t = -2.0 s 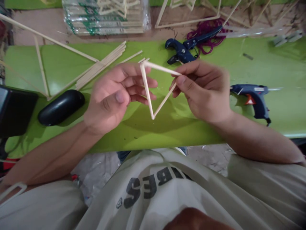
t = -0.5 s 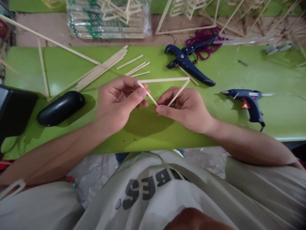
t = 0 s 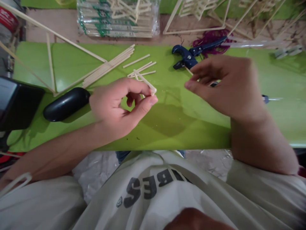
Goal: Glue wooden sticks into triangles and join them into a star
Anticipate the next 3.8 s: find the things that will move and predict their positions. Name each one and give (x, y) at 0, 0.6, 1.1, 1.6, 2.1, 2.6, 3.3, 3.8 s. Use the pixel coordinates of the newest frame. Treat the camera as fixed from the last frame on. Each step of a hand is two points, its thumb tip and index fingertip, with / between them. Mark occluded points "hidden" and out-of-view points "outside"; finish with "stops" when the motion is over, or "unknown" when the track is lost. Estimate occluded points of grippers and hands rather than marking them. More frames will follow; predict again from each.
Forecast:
small wooden stick triangle: (144, 83) (150, 86) (152, 87) (170, 85) (181, 77) (177, 82) (173, 84) (172, 91)
right hand: (185, 83)/(190, 74) (193, 71)/(200, 64) (199, 58)/(207, 75) (171, 92)/(172, 101) (178, 101)/(175, 105) (171, 113)/(170, 111) (191, 91)/(191, 78) (191, 83)/(195, 75)

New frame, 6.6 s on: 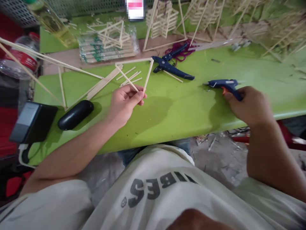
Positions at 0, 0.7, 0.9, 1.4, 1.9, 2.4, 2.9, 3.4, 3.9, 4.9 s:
small wooden stick triangle: (137, 73) (132, 70) (134, 68) (128, 66) (133, 79) (128, 67) (132, 68) (134, 71) (135, 72) (136, 73)
blue hot glue gun: (227, 87) outside outside (187, 62) (205, 53) (193, 61) (193, 63) (194, 72) (197, 73) (198, 76)
left hand: (146, 93)/(144, 91) (140, 87)/(138, 89) (139, 85)/(138, 90) (135, 81)/(134, 89) (140, 89)/(136, 92) (137, 85)/(134, 90) (138, 87)/(136, 90) (139, 88)/(136, 92) (139, 91)/(137, 92) (140, 91)/(137, 93)

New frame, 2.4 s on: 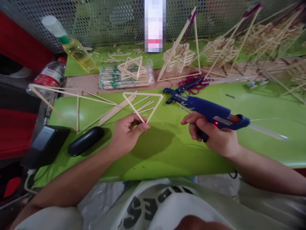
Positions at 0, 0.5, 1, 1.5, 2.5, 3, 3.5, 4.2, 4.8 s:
small wooden stick triangle: (144, 104) (147, 106) (149, 109) (150, 109) (150, 110) (151, 111) (151, 111) (150, 110) (148, 108)
blue hot glue gun: (213, 114) (213, 119) (214, 130) (217, 133) (217, 133) (219, 135) (220, 135) (221, 135) (214, 132)
left hand: (151, 124)/(146, 125) (151, 125)/(148, 125) (152, 126)/(149, 127) (151, 127)/(149, 127) (153, 129)/(149, 128) (154, 129)/(150, 128) (154, 130)/(150, 128) (152, 129)/(149, 128) (151, 126)/(148, 126)
right hand: (196, 118)/(187, 121) (203, 126)/(188, 128) (207, 139)/(191, 145) (210, 148)/(195, 146) (213, 149)/(199, 151) (213, 152)/(200, 152) (214, 151)/(202, 152) (214, 153)/(202, 152) (206, 146)/(192, 145)

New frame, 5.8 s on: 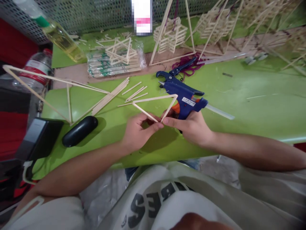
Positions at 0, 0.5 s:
blue hot glue gun: (183, 97) (192, 94)
left hand: (165, 125)/(160, 122) (142, 116)/(144, 104)
right hand: (158, 124)/(165, 117) (163, 119)/(171, 114)

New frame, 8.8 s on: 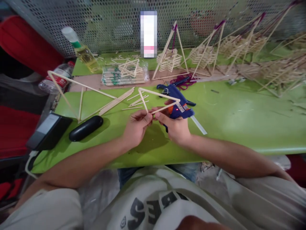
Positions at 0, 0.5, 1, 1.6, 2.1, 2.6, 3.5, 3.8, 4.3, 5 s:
small wooden stick triangle: (156, 102) (154, 100) (160, 99) (150, 119) (149, 123) (145, 115) (134, 101) (135, 102) stops
blue hot glue gun: (177, 103) (181, 102) (192, 91) (177, 102) (174, 106) (188, 95) (187, 111) (188, 111) stops
left hand: (153, 115)/(151, 114) (164, 121)/(159, 119) (134, 102)/(137, 99) (146, 134)/(145, 123) (149, 132)/(148, 129) (147, 124)/(145, 123) (144, 115)/(138, 116) (145, 115)/(140, 115) stops
right hand: (154, 113)/(161, 110) (158, 110)/(166, 102) (166, 111)/(175, 104) (159, 126)/(163, 91) (161, 129)/(168, 86) (173, 109)/(178, 97) (199, 118)/(172, 126) (200, 118)/(175, 128) (198, 118)/(176, 129) (198, 123)/(178, 130)

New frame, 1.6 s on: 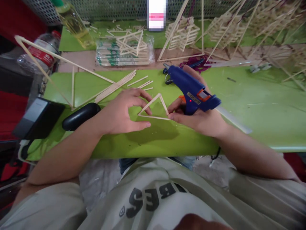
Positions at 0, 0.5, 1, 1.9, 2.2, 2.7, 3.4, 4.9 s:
small wooden stick triangle: (156, 109) (154, 114) (149, 105) (138, 86) (139, 87) stops
blue hot glue gun: (192, 91) (186, 95) (211, 80) (208, 102) (209, 103) stops
left hand: (150, 126)/(149, 114) (153, 124)/(151, 121) (151, 115)/(149, 115) (150, 105)/(142, 106) (152, 106)/(144, 105) stops
right hand: (167, 119)/(175, 75) (168, 123)/(182, 68) (187, 99)/(195, 83) (226, 113)/(184, 120) (229, 114)/(187, 122) (224, 114)/(187, 123) (228, 121)/(190, 126) (229, 126)/(193, 127)

